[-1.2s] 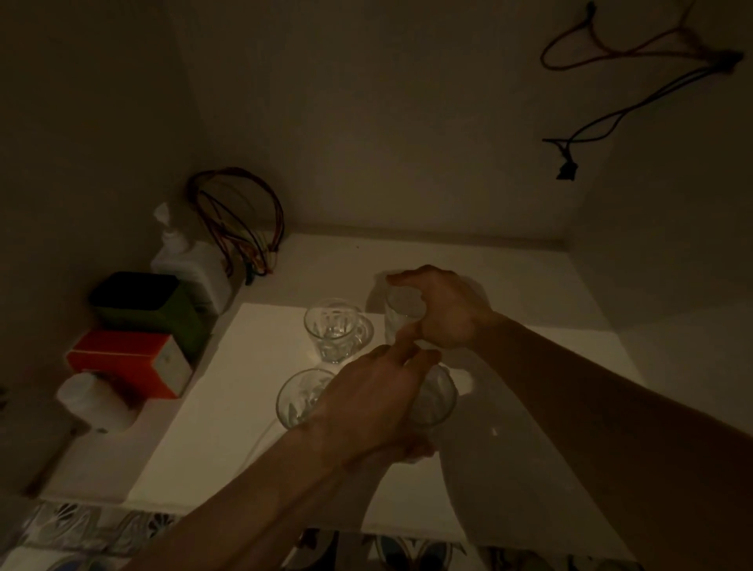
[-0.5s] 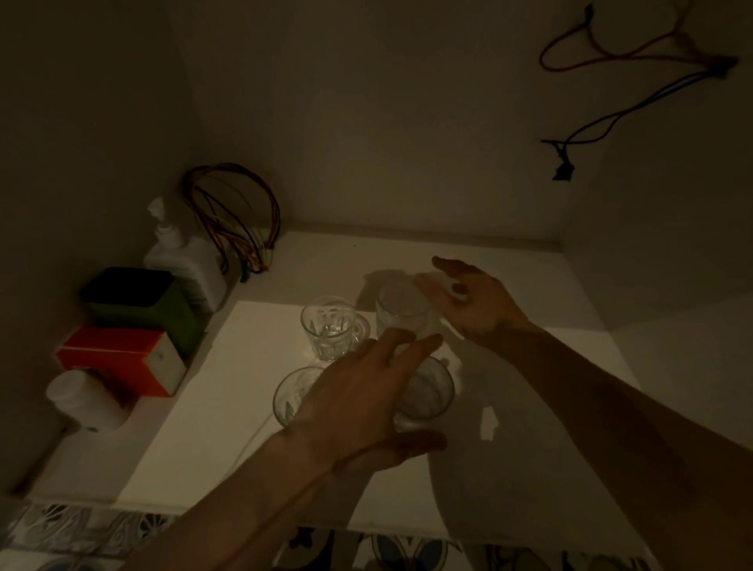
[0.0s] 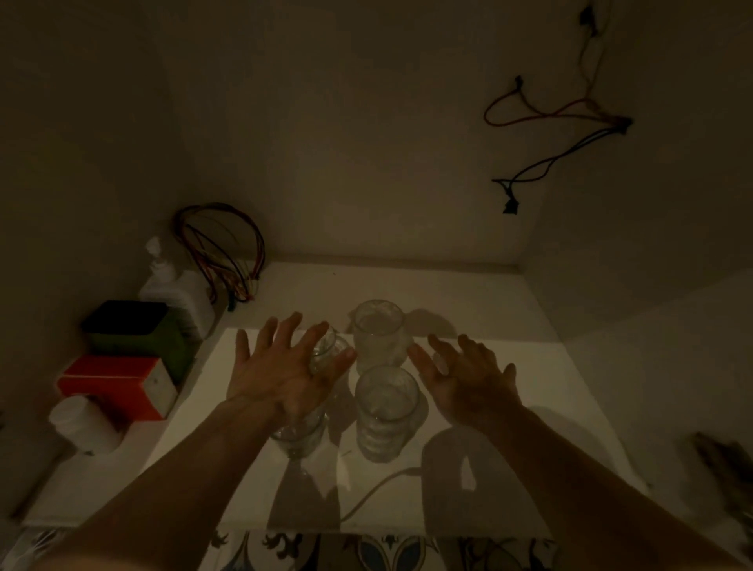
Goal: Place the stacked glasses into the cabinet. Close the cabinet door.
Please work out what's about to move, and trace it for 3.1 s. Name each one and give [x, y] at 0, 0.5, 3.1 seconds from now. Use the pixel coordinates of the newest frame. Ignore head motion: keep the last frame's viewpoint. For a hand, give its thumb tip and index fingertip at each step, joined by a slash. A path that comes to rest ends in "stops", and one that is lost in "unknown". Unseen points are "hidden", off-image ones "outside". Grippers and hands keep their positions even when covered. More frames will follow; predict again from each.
left hand: [348, 350]/[325, 316] [380, 352]/[346, 318] unknown

